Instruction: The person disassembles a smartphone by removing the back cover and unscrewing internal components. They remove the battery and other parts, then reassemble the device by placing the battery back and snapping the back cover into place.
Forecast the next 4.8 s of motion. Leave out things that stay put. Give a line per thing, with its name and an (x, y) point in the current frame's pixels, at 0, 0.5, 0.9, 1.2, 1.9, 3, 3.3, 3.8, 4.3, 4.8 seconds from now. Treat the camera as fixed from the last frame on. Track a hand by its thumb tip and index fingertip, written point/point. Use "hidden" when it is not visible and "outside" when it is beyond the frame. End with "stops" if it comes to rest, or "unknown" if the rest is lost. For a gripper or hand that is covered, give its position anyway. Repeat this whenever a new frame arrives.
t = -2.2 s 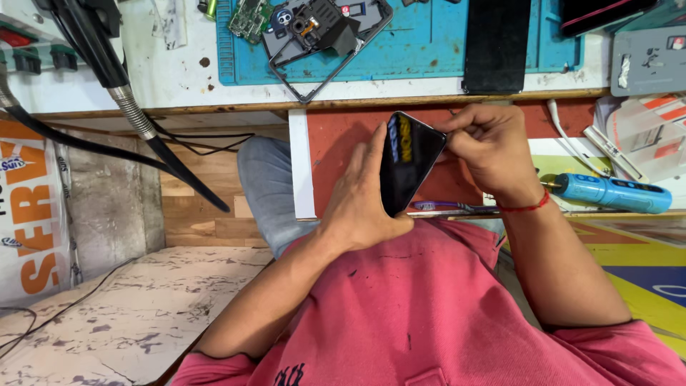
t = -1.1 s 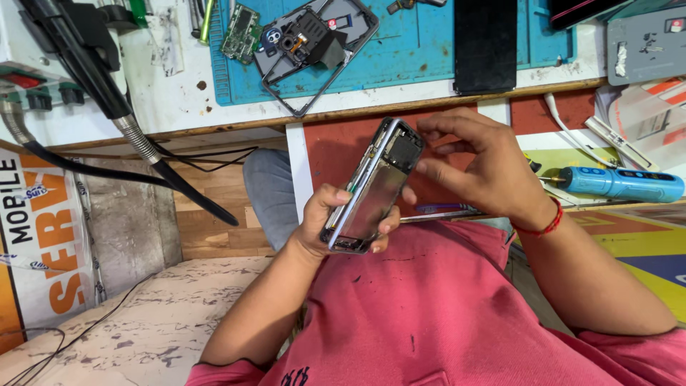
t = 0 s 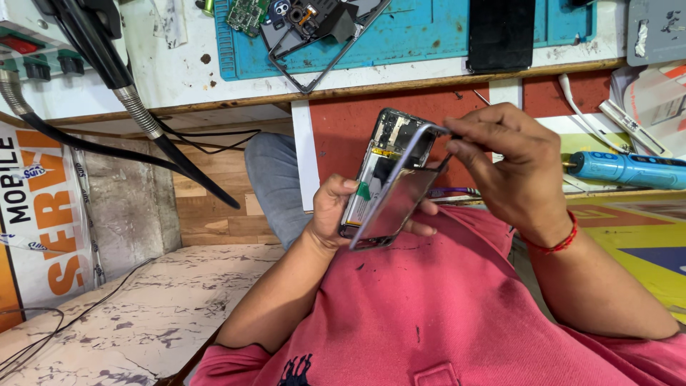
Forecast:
smartphone body: (381, 172) (387, 167) (379, 164) (374, 164) (378, 166) (406, 173) (407, 176) (406, 177) (410, 185) (416, 192)
phone back frame with silver panel: (401, 187) (454, 190) (445, 182) (451, 171) outside (675, 34) stops
motherboard cover plate with black foil: (399, 131) (399, 123) (387, 121) (380, 118) (384, 121) (415, 128) (414, 130) (415, 134) (421, 152) (425, 170)
white phone battery with yellow edges: (372, 188) (383, 184) (376, 181) (373, 180) (376, 182) (402, 192) (404, 190) (403, 196) (405, 204) (409, 212)
left hand: (353, 183)/(422, 160) (370, 179)/(404, 162) (364, 182)/(390, 155) (360, 180)/(394, 147) (350, 182)/(402, 127) (374, 150)/(433, 148) (374, 155)/(433, 163) (374, 157)/(429, 158) (376, 174)/(435, 172) (386, 197)/(431, 189)
right hand: (452, 147)/(449, 122) (467, 139)/(462, 116) (501, 166)/(467, 138) (473, 174)/(463, 143) outside (426, 182)/(429, 148) (442, 147)/(447, 138) (448, 152)/(448, 130) (447, 172)/(454, 139) (446, 188)/(462, 155)

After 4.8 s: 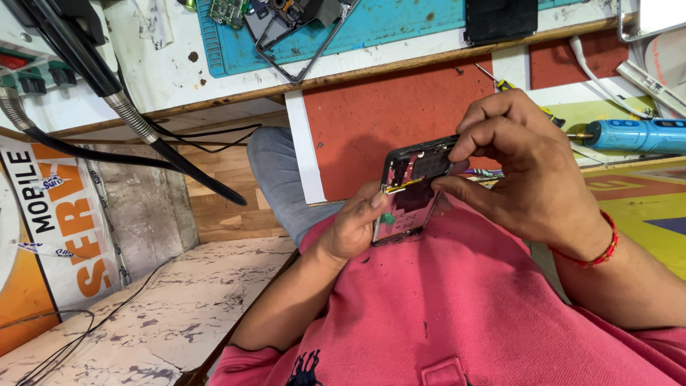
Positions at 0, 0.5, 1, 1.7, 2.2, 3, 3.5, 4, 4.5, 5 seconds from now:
smartphone body: (413, 188) (412, 186) (398, 177) (404, 181) (377, 170) (383, 181) (389, 183) (391, 182) (393, 185) (396, 192)
yellow and black screwdriver: (504, 87) (504, 87) (504, 87) (504, 87) (504, 87) (464, 177) (411, 172) (419, 170) (426, 179) (420, 166)
motherboard cover plate with black foil: (421, 164) (419, 159) (403, 140) (408, 142) (376, 126) (394, 136) (401, 136) (403, 136) (406, 139) (406, 144)
white phone battery with yellow edges: (407, 209) (405, 207) (397, 198) (402, 198) (378, 188) (381, 199) (386, 201) (388, 200) (390, 204) (394, 208)
left hand: (382, 195)/(430, 183) (386, 185)/(421, 171) (365, 163)/(420, 145) (371, 164)/(421, 157) (349, 155)/(398, 137) (325, 166)/(395, 142) (331, 172)/(397, 138) (333, 175)/(402, 141) (353, 198)/(396, 131) (361, 208)/(407, 144)
right hand: (443, 182)/(456, 147) (438, 176)/(449, 141) (434, 172)/(451, 123) (437, 177)/(434, 161) (474, 146)/(472, 138) (501, 175)/(511, 164) (444, 173)/(453, 162) (445, 167)/(455, 157) (453, 171)/(464, 159) (454, 179)/(447, 167)

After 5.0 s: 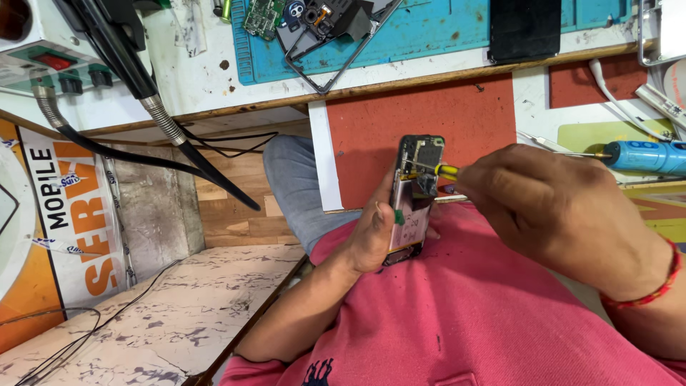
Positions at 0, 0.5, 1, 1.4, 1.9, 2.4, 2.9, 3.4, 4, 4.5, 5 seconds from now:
smartphone body: (413, 199) (417, 195) (419, 193) (423, 190) (418, 186) (403, 174) (435, 163) (531, 125) stops
phone back frame with silver panel: (665, 30) (665, 30) (665, 30) (665, 30) (665, 30) (665, 30) (665, 30) (665, 30) (665, 30) (665, 30) outside
yellow and black screwdriver: (456, 173) (493, 168) (497, 159) (503, 155) (495, 143) (514, 134) outside outside outside outside outside
motherboard cover plate with black foil: (423, 154) (424, 150) (424, 147) (426, 143) (420, 142) (403, 136) (430, 137) (441, 132) (456, 125) stops
white phone battery with yellow edges: (409, 216) (410, 212) (411, 210) (413, 208) (410, 205) (396, 197) (407, 179) (409, 216) hidden hidden hidden
left hand: (378, 213)/(422, 154) (373, 203)/(426, 158) (376, 200)/(426, 157) (373, 195)/(428, 153) (363, 185)/(417, 142) (382, 166)/(403, 151) (410, 152)/(403, 126) (481, 132)/(473, 124) (677, 73)/(673, 46) outside/(667, 35) (647, 60)/(638, 55)
right hand: (471, 189)/(465, 177) (477, 186)/(489, 163) (476, 182)/(502, 153) (489, 170)/(513, 149) (484, 154)/(517, 144) (502, 145)/(544, 141) (676, 122)/outside outside outside outside outside

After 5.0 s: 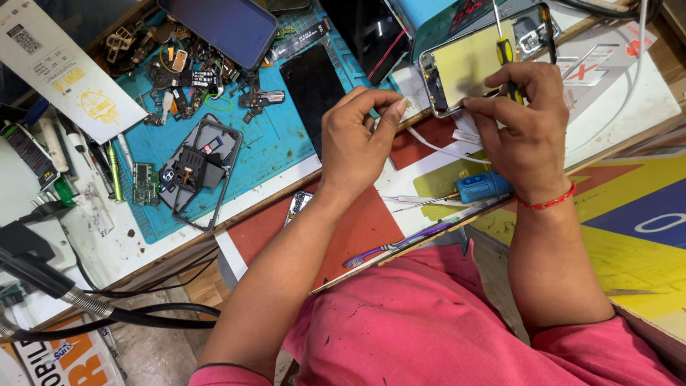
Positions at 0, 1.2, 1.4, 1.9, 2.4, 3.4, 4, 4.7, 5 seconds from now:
smartphone body: (298, 207) (298, 207) (298, 207) (279, 225) (306, 230) (330, 247) (297, 244) (305, 257) (306, 261)
phone back frame with silver panel: (485, 61) (546, 105) (520, 121) (501, 98) stops
yellow and black screwdriver: (506, 59) (558, 105) (526, 119) (517, 104) (386, 184) (365, 142) (385, 193) (370, 223) (382, 259)
motherboard cover plate with black foil: (301, 202) (301, 202) (300, 198) (298, 192) (327, 191) (348, 156) (384, 165) stops
white phone battery with yellow edges: hidden hidden hidden (283, 234) (316, 234) (352, 252) (326, 246) (336, 259) (335, 263)
left hand: (403, 107)/(399, 104) (396, 121)/(391, 116) (335, 183)/(327, 178) (297, 249)/(251, 228) (323, 239)/(306, 225) (337, 259)/(339, 253) (321, 259)/(319, 256) (337, 273)/(327, 264) (334, 277)/(321, 272)
right hand: (476, 110)/(471, 105) (531, 151)/(526, 141) (510, 159)/(502, 151) (528, 140)/(520, 134) (385, 187)/(380, 176) (348, 131)/(359, 135) (375, 198)/(372, 196) (353, 230)/(343, 224) (358, 241)/(349, 240)

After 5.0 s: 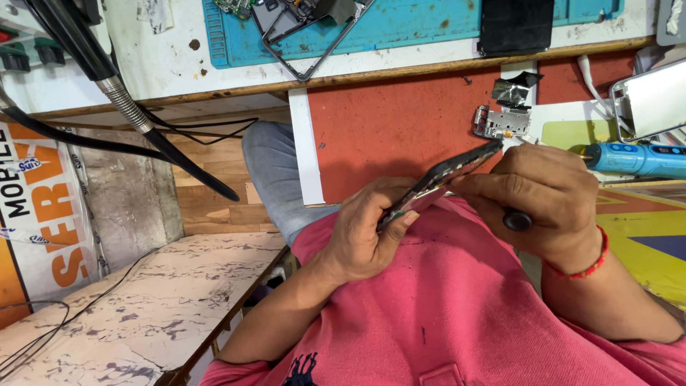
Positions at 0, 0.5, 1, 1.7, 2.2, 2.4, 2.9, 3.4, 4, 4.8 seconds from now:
smartphone body: (439, 182) (440, 180) (438, 181) (360, 176) (334, 162) (340, 161) (365, 164) (374, 170) (335, 170) (350, 183)
yellow and black screwdriver: (514, 218) (495, 225) (497, 202) (483, 166) (424, 151) (391, 143) stops
white phone battery with yellow edges: (424, 199) (424, 200) (418, 200) (352, 194) (315, 190) (321, 185) (339, 189) (350, 188) (418, 176) (362, 145)
left hand: (417, 215)/(402, 203) (414, 211)/(404, 203) (421, 210)/(409, 199) (368, 195)/(381, 155) (299, 162)/(353, 124) (322, 171)/(355, 123) (349, 171)/(377, 135) (365, 178)/(389, 141) (290, 150)/(367, 129) (303, 168)/(389, 147)
right hand: (462, 186)/(467, 180) (449, 189)/(452, 185) (454, 189)/(451, 180) (448, 161)/(462, 145) (392, 183)/(392, 155) (360, 214)/(358, 186) (378, 207)/(380, 201) (379, 217)/(389, 215) (503, 138)/(505, 158) (446, 152)/(461, 145)

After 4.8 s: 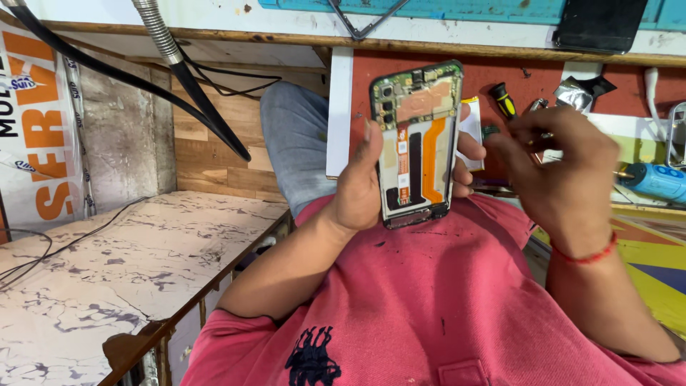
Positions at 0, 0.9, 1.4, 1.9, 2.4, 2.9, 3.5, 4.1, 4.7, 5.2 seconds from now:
smartphone body: (416, 145) (455, 167) (446, 156) (460, 165) (466, 167) (479, 173) (478, 179) (472, 182) (462, 185) (456, 181)
left hand: (364, 119)/(455, 118) (431, 144)/(477, 170) (408, 128)/(467, 140) (446, 158)/(473, 130) (454, 163)/(475, 142) (460, 170)/(482, 148) (463, 178)/(484, 152) (463, 195)/(476, 164) (443, 199)/(463, 166) (434, 189)/(455, 167)
right hand: (499, 138)/(520, 133) (462, 156)/(475, 140) (464, 191)/(480, 186) (473, 151)/(478, 150) (478, 152)/(494, 142) (485, 164)/(529, 103) (482, 162)/(529, 113) (465, 172)/(508, 114) (470, 177)/(494, 110) (495, 165)/(502, 98)

